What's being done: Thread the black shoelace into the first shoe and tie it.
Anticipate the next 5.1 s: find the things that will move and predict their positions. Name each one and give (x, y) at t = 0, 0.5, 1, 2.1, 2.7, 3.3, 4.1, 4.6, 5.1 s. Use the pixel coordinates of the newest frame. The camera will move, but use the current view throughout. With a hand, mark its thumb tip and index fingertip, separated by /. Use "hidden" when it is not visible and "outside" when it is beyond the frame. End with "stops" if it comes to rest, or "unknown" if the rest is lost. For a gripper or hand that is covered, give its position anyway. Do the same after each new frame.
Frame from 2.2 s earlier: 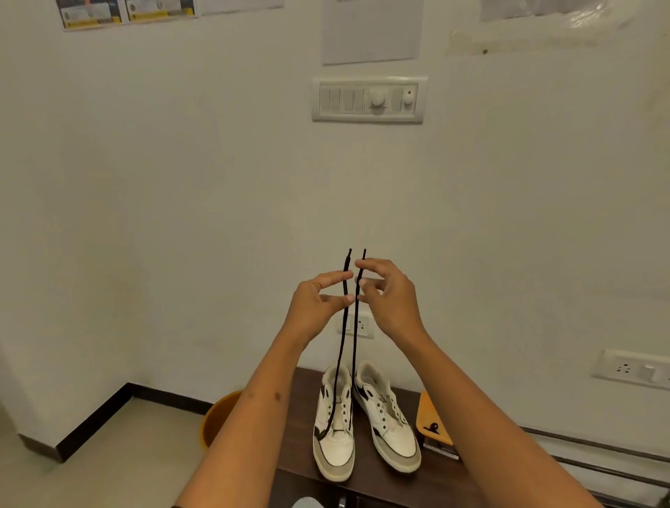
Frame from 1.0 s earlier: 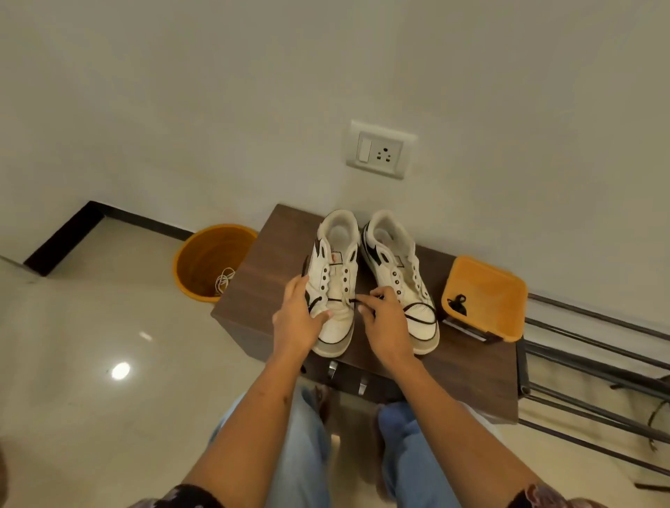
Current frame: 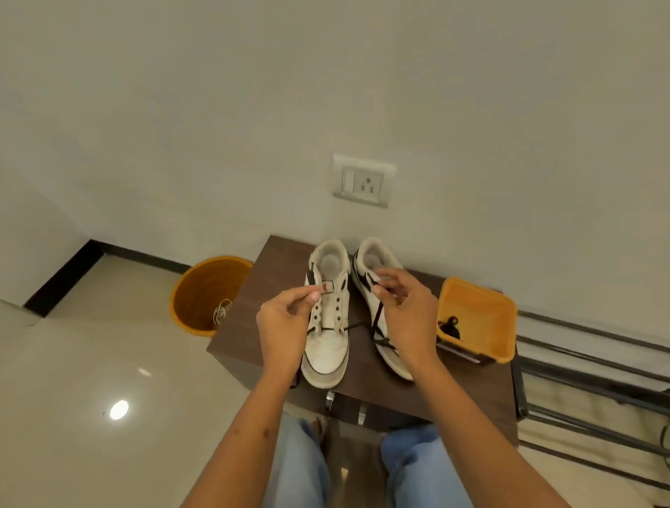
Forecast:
black shoelace: (343, 328) (327, 210) (332, 117) (327, 325) (318, 321) (312, 319) (335, 322) (341, 321) (344, 323)
left hand: (318, 292)/(320, 283) (309, 53)/(305, 46) outside (291, 305)/(297, 303) (310, 313)/(313, 313) (313, 311)/(318, 312) (307, 302)/(308, 299) (315, 309)/(313, 310) (316, 309)/(313, 309)
right hand: (376, 285)/(375, 270) outside unknown

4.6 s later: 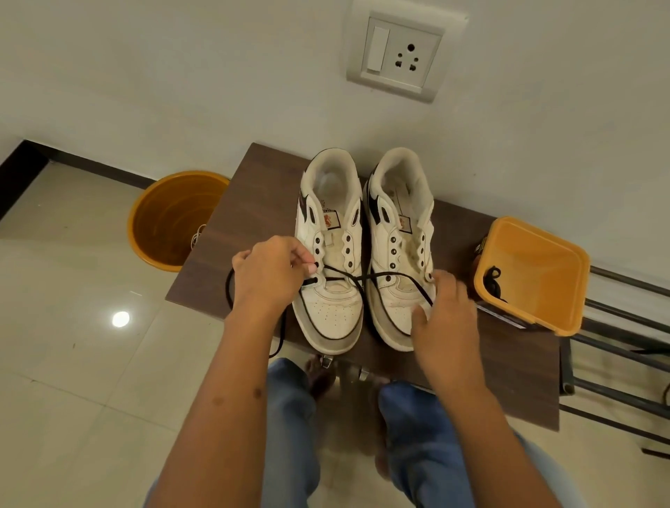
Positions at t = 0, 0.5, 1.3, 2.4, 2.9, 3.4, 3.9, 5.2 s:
black shoelace: (351, 278) (353, 279) (326, 283) (308, 265) (298, 264) (287, 259) (303, 285) (334, 280)
white sneaker with black trim: (399, 249) (399, 249) (413, 247) stops
left hand: (314, 258)/(311, 259) (316, 259)/(312, 259) (291, 248)/(299, 249) (289, 249)/(280, 234) (247, 239)/(241, 225) (327, 288)/(320, 290) (255, 262)/(256, 261) (336, 275)/(335, 247)
right hand: (417, 305)/(426, 274) (426, 333)/(427, 334) (399, 320)/(389, 271) (339, 347)/(333, 293) (328, 337)/(331, 292) (331, 329)/(328, 298) (387, 284)/(377, 295) (375, 279)/(366, 268)

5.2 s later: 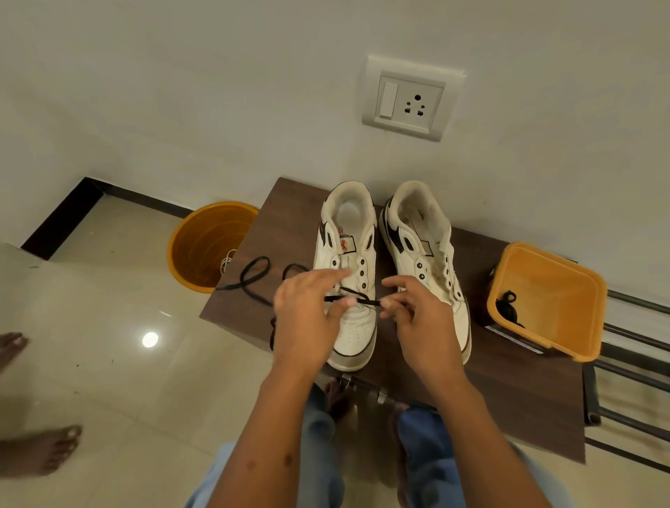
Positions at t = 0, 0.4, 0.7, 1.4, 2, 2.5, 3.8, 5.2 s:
left hand: (353, 294)/(351, 268) (364, 285)/(370, 275) (346, 272)/(349, 267) (352, 282)/(351, 275) (351, 280)/(356, 276) (353, 281)/(358, 275) (318, 282)/(327, 268) (315, 281)/(325, 279)
right hand: (388, 298)/(380, 288) (377, 287)/(378, 272) (375, 274)/(381, 268) (356, 284)/(363, 287) (371, 286)/(365, 280) (372, 286)/(366, 279) (384, 280)/(387, 273) (370, 290)/(373, 283)

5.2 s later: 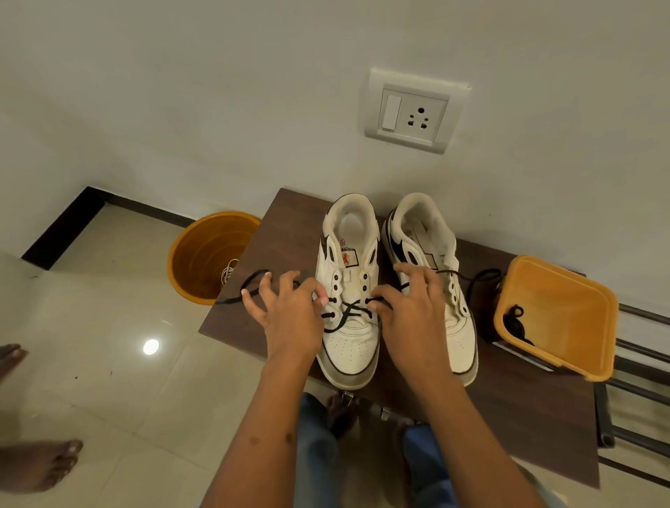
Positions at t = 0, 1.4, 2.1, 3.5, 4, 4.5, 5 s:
black shoelace: (350, 308) (354, 310) (353, 322) (351, 313) (372, 315) (352, 308) (357, 305)
left hand: (317, 296)/(327, 294) (325, 313)/(330, 319) (368, 343)/(375, 339) (306, 304)/(312, 293) (387, 308)/(391, 296) (340, 295)/(335, 286) (351, 294)/(347, 287)
right hand: (373, 306)/(376, 298) (387, 329)/(389, 335) (339, 381)/(348, 333) (425, 339)/(405, 325) (392, 314)/(405, 287) (369, 293)/(372, 286) (365, 293)/(367, 288)

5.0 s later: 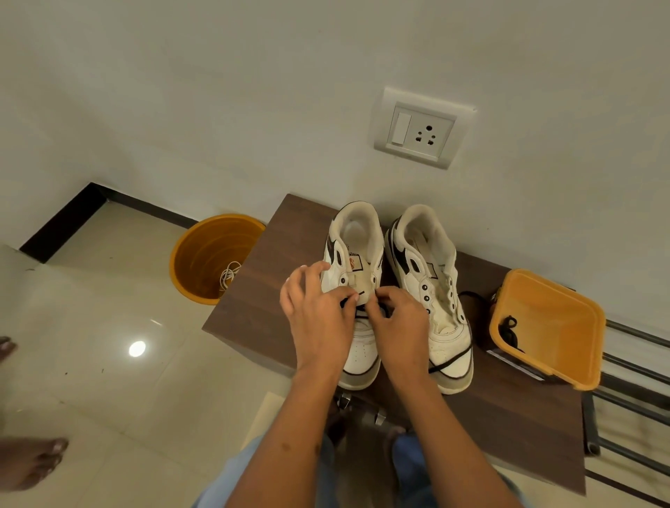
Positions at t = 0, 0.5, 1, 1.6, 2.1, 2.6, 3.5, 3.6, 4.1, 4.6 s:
left hand: (355, 297)/(351, 290) (360, 298)/(361, 296) (359, 300)/(358, 301) (360, 308)/(361, 309) (355, 307)/(362, 302) (363, 309)/(365, 311) (355, 300)/(357, 298) (356, 301)/(358, 299) (362, 294)/(368, 295) (322, 280)/(325, 262)
right hand: (369, 296)/(371, 292) (376, 300)/(370, 295) (372, 303)/(371, 296) (371, 305)/(369, 297) (377, 301)/(372, 296) (375, 305)/(372, 296) (381, 301)/(372, 293) (379, 301)/(371, 293) (378, 300)/(371, 299) (440, 281)/(445, 270)

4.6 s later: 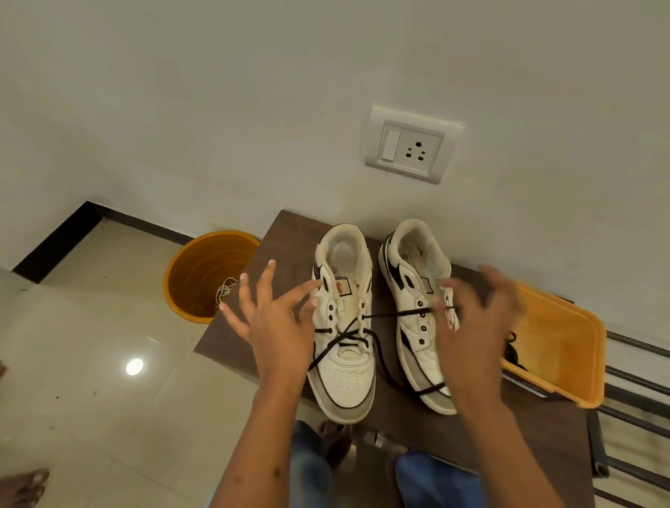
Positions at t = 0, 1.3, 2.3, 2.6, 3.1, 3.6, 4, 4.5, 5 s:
black shoelace: (351, 333) (353, 332) (363, 337) (354, 347) (359, 346) (369, 342) (363, 339) (338, 331) (336, 326)
left hand: (315, 299)/(317, 281) (310, 309)/(325, 285) (338, 353)/(350, 365) (354, 365)/(361, 380) (334, 346)/(352, 339) (363, 347)/(373, 323) (349, 314)/(324, 314) (322, 312)/(325, 315) (321, 313)/(325, 315)
right hand: (434, 298)/(439, 286) (410, 327)/(409, 307) (451, 300)/(451, 283) (398, 372)/(395, 343) (401, 363)/(398, 326) (361, 361)/(356, 347) (377, 350)/(372, 338) (343, 320)/(346, 313) (343, 317)/(341, 311)

